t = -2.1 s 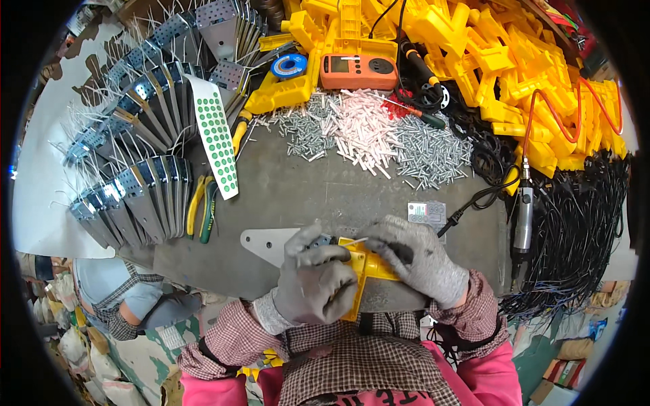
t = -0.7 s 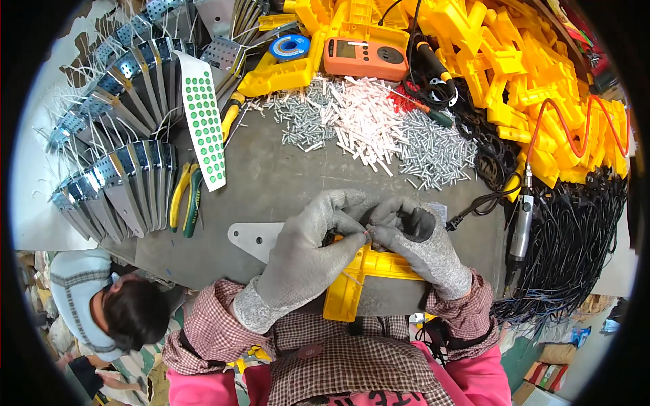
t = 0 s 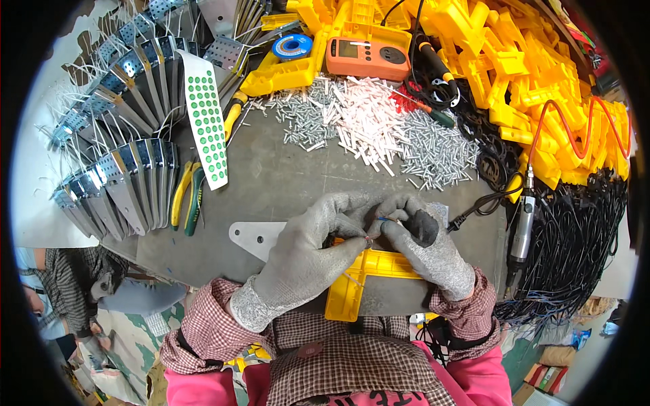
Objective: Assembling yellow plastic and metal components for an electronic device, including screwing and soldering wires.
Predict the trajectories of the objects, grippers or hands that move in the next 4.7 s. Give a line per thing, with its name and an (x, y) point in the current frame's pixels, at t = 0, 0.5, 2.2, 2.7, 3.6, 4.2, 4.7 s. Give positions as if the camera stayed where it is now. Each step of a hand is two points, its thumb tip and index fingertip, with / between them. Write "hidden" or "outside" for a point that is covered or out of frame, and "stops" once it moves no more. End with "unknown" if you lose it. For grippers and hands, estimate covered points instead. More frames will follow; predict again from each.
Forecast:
left hand: (359, 244)/(355, 201) (356, 245)/(358, 224) (385, 228)/(392, 160) (365, 245)/(399, 205) (348, 236)/(380, 192) (354, 239)/(389, 210) (353, 232)/(379, 188)
right hand: (381, 228)/(377, 215) (374, 238)/(372, 232) (396, 219)/(396, 216) (369, 243)/(374, 224) (374, 249)/(369, 229) (373, 246)/(364, 228) (370, 238)/(370, 221)

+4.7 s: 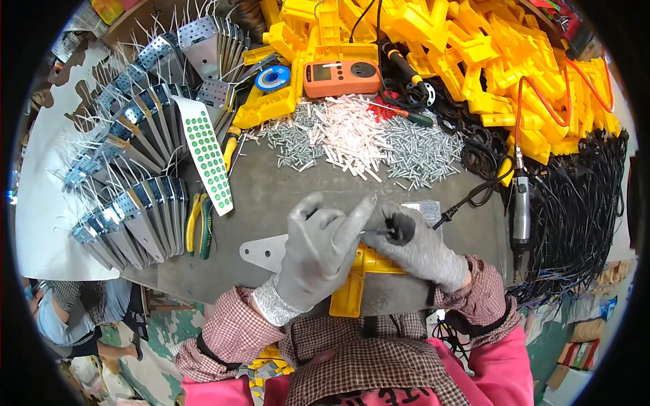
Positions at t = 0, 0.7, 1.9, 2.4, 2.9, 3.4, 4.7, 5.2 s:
black power cord: (456, 207) (454, 206) (448, 201) (441, 198) stops
left hand: (348, 239)/(363, 195) (327, 269)/(337, 266) (350, 264)/(347, 251) (355, 263)/(348, 240) (352, 260)/(348, 249) (347, 262)/(342, 252) (354, 252)/(364, 237) (349, 253)/(361, 232)
right hand: (366, 242)/(364, 227) (365, 228)/(366, 223) (383, 263)/(372, 243) (367, 246)/(358, 237) (367, 258)/(365, 247) (370, 261)/(361, 244) (368, 257)/(357, 236) (370, 259)/(361, 238)

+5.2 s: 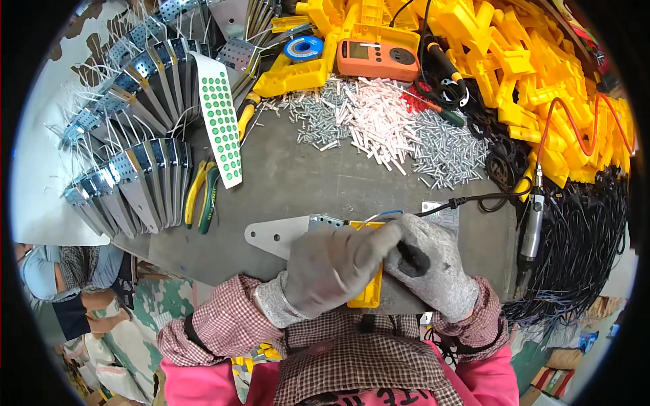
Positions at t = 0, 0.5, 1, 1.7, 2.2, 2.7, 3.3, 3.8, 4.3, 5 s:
yellow T-shaped housing base: (374, 278) (374, 278) (372, 249) (380, 255) stops
black and yellow soldering iron: (445, 64) (445, 64) (445, 64) (477, 114) (445, 129) (443, 128) (464, 137) (437, 158) (437, 159) (489, 86)
sheet of green stickers: (219, 119) (219, 119) (217, 117) (260, 129) (270, 131) (270, 131) (270, 131) (270, 131) (270, 131) (222, 114)
thin silver solder wire: hidden hidden hidden (355, 209) (378, 225) (378, 225) hidden hidden hidden hidden
left hand: (365, 244)/(384, 225) (358, 234)/(370, 203) (217, 219)/(221, 208) (336, 211)/(359, 192) (357, 221)/(381, 186) (363, 219)/(385, 184) (365, 259)/(388, 223) (369, 252)/(394, 221) (374, 253)/(399, 222) (304, 241)/(327, 219)
right hand: (385, 253)/(380, 230) (390, 244)/(382, 233) (405, 242)/(397, 206) (494, 72)/(473, 84) (455, 93)/(437, 108) (454, 93)/(436, 108) (471, 93)/(452, 108) (442, 114)/(430, 126) (442, 115)/(430, 127) (484, 96)/(486, 77)

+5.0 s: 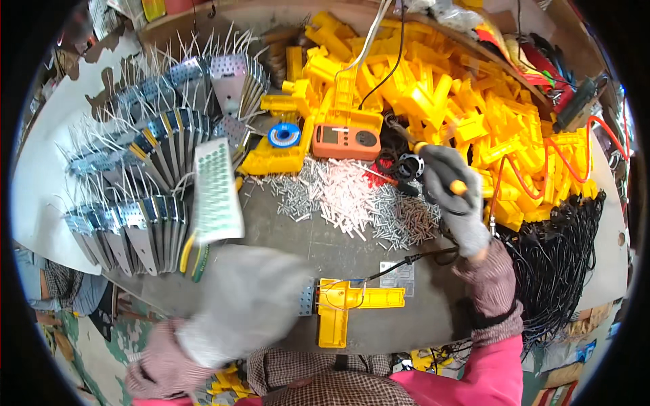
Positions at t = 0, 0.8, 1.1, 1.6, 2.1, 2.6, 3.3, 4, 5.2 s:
yellow T-shaped housing base: (343, 302) (343, 302) (343, 302) (343, 302) (344, 307) (346, 304) (334, 301) (338, 289) (337, 294)
gray metal heating plate: (304, 298) (304, 298) (304, 298) (304, 298) (264, 288) (277, 285) (263, 280) (257, 285) (257, 291)
black power cord: (418, 257) (418, 257) (405, 259) (431, 256) (427, 257) (430, 260) (421, 263) hidden (404, 272)
black and yellow soldering iron: (432, 160) (395, 136) stops
sheet of green stickers: (216, 190) (283, 182) (218, 149) stops
green-handled screwdriver: (393, 181) (393, 181) (393, 181) (393, 181) (393, 181) (393, 181) (393, 181) (407, 271) (410, 186)
left hand: (279, 293)/(296, 277) (236, 179)/(236, 177) (337, 244)/(347, 222) (350, 297)/(349, 284) (329, 299)/(338, 286) (330, 314)/(331, 310) (313, 315)/(325, 300) (336, 325)/(332, 296) (338, 315)/(341, 285)
right hand: (429, 168)/(432, 151) (454, 216)/(447, 192) (420, 255)/(410, 236) (372, 302)/(367, 285) (369, 294)/(363, 290) (359, 270)/(363, 267) (411, 212)/(409, 200) (375, 287)/(375, 273) (415, 270)/(420, 243)

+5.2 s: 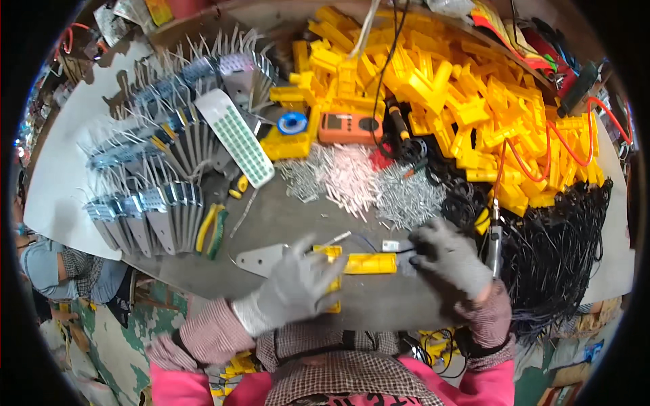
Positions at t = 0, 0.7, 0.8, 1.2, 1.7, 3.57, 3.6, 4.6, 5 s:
yellow T-shaped housing base: (341, 268) (336, 267) (334, 264) (336, 266) (329, 264) hidden hidden hidden hidden
black power cord: (406, 251) (432, 242) (432, 242) (428, 245) (424, 244) (425, 245) (428, 247) hidden hidden
left hand: (342, 289)/(344, 260) (324, 287)/(330, 275) (326, 287)/(337, 273) (336, 297)/(338, 273) (346, 314)/(334, 280) (338, 325)/(341, 293) (337, 321)/(340, 288) (297, 189)/(294, 174) (279, 184)/(278, 177)
right hand: (417, 249)/(422, 223) (399, 265)/(395, 253) (399, 266)/(393, 252) (355, 275)/(336, 255) (358, 271)/(334, 254) (356, 273)/(349, 244) (356, 272)/(351, 245) (307, 172)/(307, 174) (330, 192)/(330, 189)

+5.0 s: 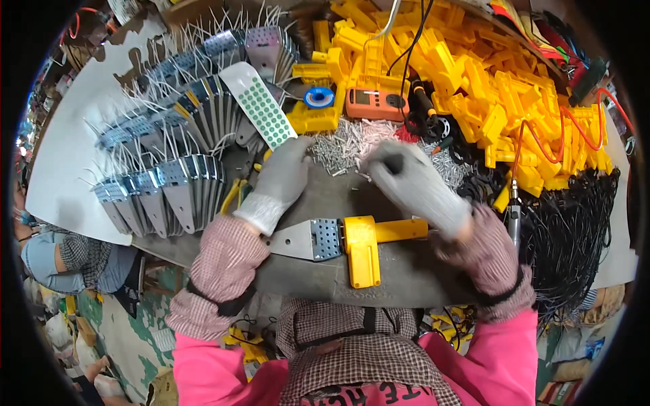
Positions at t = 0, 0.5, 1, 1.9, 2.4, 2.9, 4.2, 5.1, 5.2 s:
gray metal heating plate: (306, 241) (305, 241) (301, 237) (325, 249) (293, 239) (314, 245) (318, 258) (304, 234) (301, 235)
yellow T-shaped housing cover: (370, 241) (372, 246) (367, 242) (371, 243) (364, 278) (371, 243) (370, 245) (402, 239) (401, 236)
silver pneumatic screwdriver: (513, 228) (513, 228) (513, 228) (513, 228) (513, 228) (513, 228) (513, 228) (539, 239) (526, 224)
left hand: (310, 161)/(308, 154) (347, 298)/(357, 292) (336, 276)/(349, 260) (373, 195)/(373, 189) (396, 245)/(395, 231) (345, 177)/(345, 174) (356, 230)/(367, 222) (408, 245)/(415, 217) (410, 243)/(413, 218)
right hand: (369, 168)/(367, 165) (391, 300)/(380, 287) (384, 257)/(375, 248) (429, 216)/(425, 203) (408, 257)/(405, 243) (413, 248)/(417, 241) (407, 252)/(410, 241) (533, 236)/(541, 206) (550, 227)/(543, 181)

